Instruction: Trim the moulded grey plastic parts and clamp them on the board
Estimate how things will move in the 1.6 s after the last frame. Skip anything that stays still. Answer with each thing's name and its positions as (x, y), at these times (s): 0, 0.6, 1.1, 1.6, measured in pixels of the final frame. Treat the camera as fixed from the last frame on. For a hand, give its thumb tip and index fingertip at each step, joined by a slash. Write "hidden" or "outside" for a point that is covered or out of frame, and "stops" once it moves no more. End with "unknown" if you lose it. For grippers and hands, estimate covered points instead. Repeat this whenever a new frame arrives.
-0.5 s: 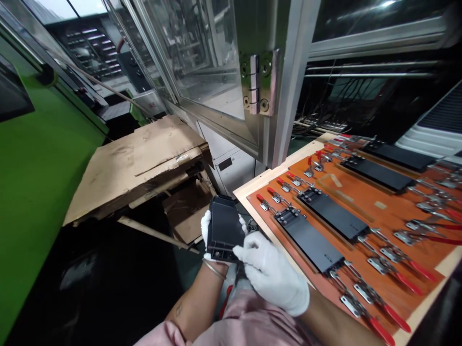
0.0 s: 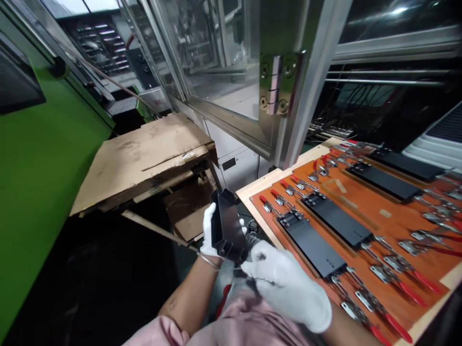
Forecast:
grey moulded plastic part: (228, 227) (221, 223) (196, 217) (183, 218)
thin metal trimming knife: (250, 278) (234, 267) (249, 267) (247, 267)
left hand: (218, 203)/(233, 212) (224, 209)/(224, 201) (169, 205)/(202, 188) (153, 218)/(181, 185)
right hand: (251, 263)/(251, 280) (254, 260)/(242, 265) (259, 274)/(247, 269) (256, 269)/(239, 267)

